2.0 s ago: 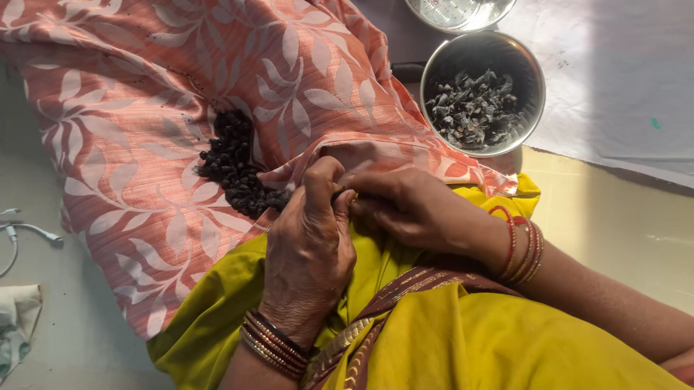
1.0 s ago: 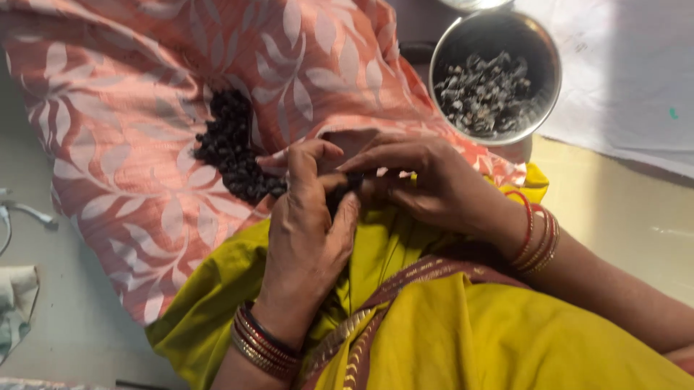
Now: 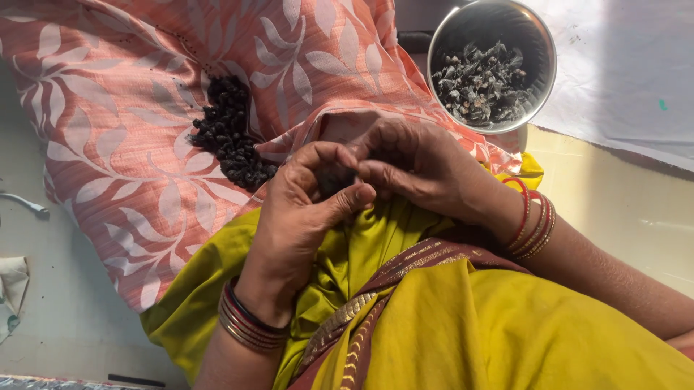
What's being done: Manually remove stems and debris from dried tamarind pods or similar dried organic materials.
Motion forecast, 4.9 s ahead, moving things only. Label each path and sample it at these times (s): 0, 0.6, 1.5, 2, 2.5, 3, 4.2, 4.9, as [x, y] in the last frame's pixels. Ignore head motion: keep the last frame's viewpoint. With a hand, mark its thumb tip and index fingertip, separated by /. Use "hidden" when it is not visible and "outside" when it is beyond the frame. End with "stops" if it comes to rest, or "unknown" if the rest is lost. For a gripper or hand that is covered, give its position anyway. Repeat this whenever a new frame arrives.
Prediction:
handful of small dark dried pods: [335, 179] [338, 174] [342, 168] [345, 172] [350, 173] hidden [361, 162] [359, 160]
left hand: [364, 186]/[353, 165] [343, 161]/[335, 152] [352, 176]/[317, 139] [339, 176]/[331, 128] [347, 183]/[364, 121] [353, 184]/[357, 134] [352, 170]/[348, 142] [339, 184]/[347, 173]
right hand: [365, 170]/[357, 164] [407, 153]/[375, 149] [365, 194]/[349, 159] [360, 187]/[353, 178] [365, 191]/[339, 173] [382, 187]/[360, 188] [378, 157]/[360, 151] [385, 188]/[370, 185]

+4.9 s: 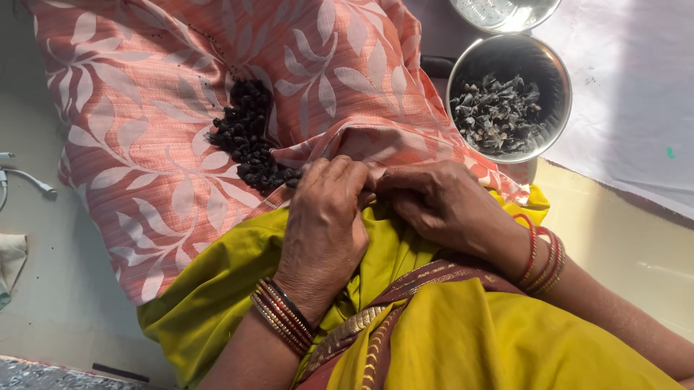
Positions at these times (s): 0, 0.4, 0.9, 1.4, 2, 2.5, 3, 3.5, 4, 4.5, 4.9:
handful of small dark dried pods: [377, 177] [376, 176] [374, 181] [375, 191] [374, 193] [358, 183] [366, 188] [376, 194] [375, 177] [366, 175] hidden
left hand: [355, 197]/[364, 188] [380, 187]/[362, 169] [379, 191]/[363, 163] [369, 193]/[367, 183] [377, 200]/[375, 193] [373, 187]/[369, 177] [358, 191]/[361, 171] [371, 198]/[370, 185] [369, 192]/[365, 176] [368, 186]/[367, 165] [364, 170]/[357, 170]
right hand: [397, 205]/[383, 201] [405, 159]/[380, 169] [398, 171]/[384, 159] [389, 184]/[371, 184] [404, 197]/[387, 200] [381, 187]/[364, 174] [390, 188]/[369, 186] [396, 199]/[375, 194] [398, 175]/[376, 173] [383, 170]/[359, 176] [377, 185]/[371, 178]

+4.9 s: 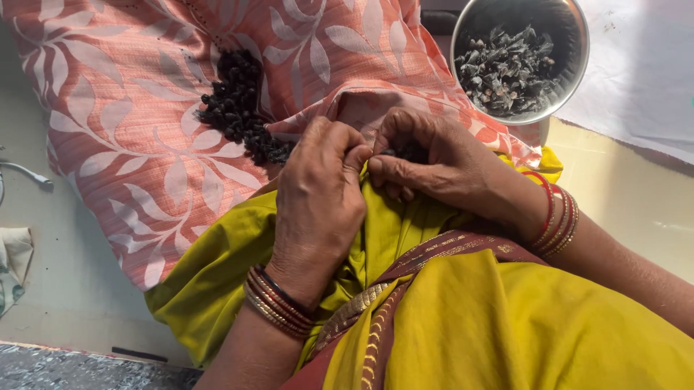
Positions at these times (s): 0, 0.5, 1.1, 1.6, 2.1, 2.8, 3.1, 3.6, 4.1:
handful of small dark dried pods: hidden hidden hidden [363, 153] [374, 158] [353, 166] [362, 170] [360, 164] [351, 171]
left hand: [365, 149]/[356, 149] [371, 146]/[359, 146] [358, 143]/[364, 154] [371, 160]/[356, 118] [373, 172]/[359, 123] [374, 171]/[353, 139] [379, 179]/[352, 145] [385, 177]/[348, 112] [375, 186]/[360, 126]
right hand: [379, 164]/[372, 156] [377, 161]/[358, 175] [475, 85]/[448, 81] [420, 133]/[399, 112] [394, 145]/[378, 149] [389, 177]/[380, 182] [404, 178]/[397, 188] [395, 166]/[376, 165] [386, 187]/[372, 181]

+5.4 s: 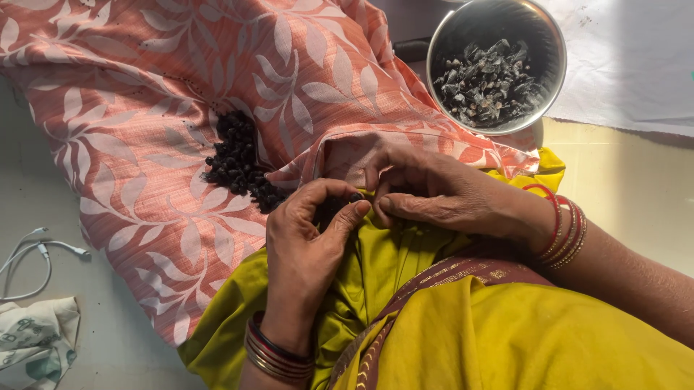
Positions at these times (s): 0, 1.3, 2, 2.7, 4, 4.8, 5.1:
handful of small dark dried pods: [349, 202] [348, 198] [346, 189] [348, 192] [348, 187] [347, 197] [346, 200]
left hand: [365, 204]/[355, 193] [371, 202]/[354, 175] [363, 196]/[361, 186] [357, 200]/[356, 191] [350, 195]/[337, 190] [343, 208]/[348, 193] [337, 190]/[337, 188]
right hand: [383, 203]/[370, 198] [370, 183]/[361, 187] [372, 179]/[362, 178] [372, 188]/[365, 190] [358, 204]/[357, 186] [372, 213]/[348, 209] [361, 212]/[347, 211]

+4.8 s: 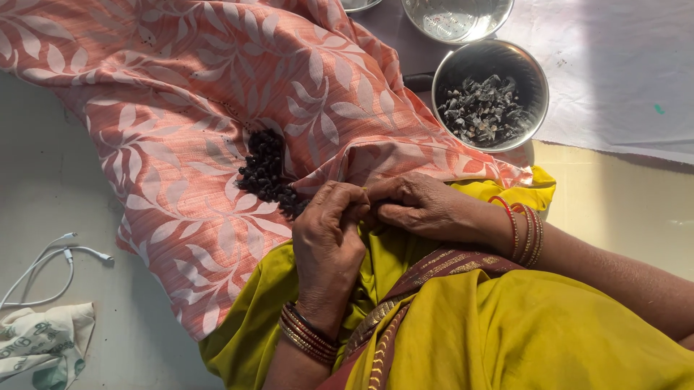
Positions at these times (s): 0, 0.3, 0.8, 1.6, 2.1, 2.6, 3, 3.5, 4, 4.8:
handful of small dark dried pods: [359, 203] [358, 206] [364, 207] [365, 206] [365, 208] [372, 201] [373, 203] [372, 201] [372, 200] [375, 194]
left hand: [355, 212]/[362, 198] [350, 197]/[351, 195] [368, 210]/[366, 201] [365, 201]/[358, 200] [359, 201]/[358, 199] [372, 203]/[369, 188] [364, 200]/[366, 201] [366, 207]/[363, 191] [378, 208]/[369, 194] [370, 200]/[370, 194]
right hand: [380, 219]/[358, 216] [372, 216]/[358, 217] [373, 212]/[371, 216] [378, 216]/[365, 222] [377, 218]/[364, 225] [381, 193]/[369, 204] [380, 196]/[368, 207] [381, 193]/[380, 201] [387, 192]/[375, 197] [382, 187]/[374, 191]

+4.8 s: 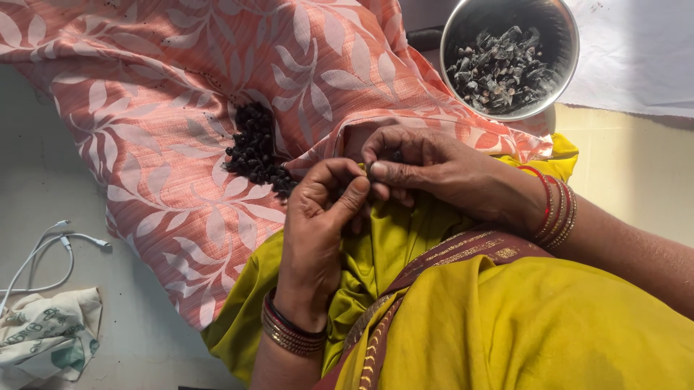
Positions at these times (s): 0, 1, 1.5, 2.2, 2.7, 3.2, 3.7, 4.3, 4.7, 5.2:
handful of small dark dried pods: [369, 173] [365, 185] [363, 184] [361, 181] [351, 186] [345, 196] [344, 202] [351, 197] [365, 193] [364, 192]
left hand: [363, 180]/[363, 173] [357, 199]/[363, 156] [365, 198]/[352, 188] [356, 192]/[353, 160] [369, 191]/[335, 142] [361, 197]/[356, 177] [373, 193]/[362, 189] [369, 200]/[362, 194] [374, 206]/[361, 187] [357, 203]/[359, 183]
right hand: [374, 166]/[367, 170] [376, 191]/[371, 180] [376, 202]/[365, 187] [477, 70]/[452, 67] [382, 189]/[362, 172] [386, 193]/[373, 191] [385, 194]/[369, 179] [381, 185]/[370, 185] [387, 197]/[370, 181] [393, 197]/[370, 190]

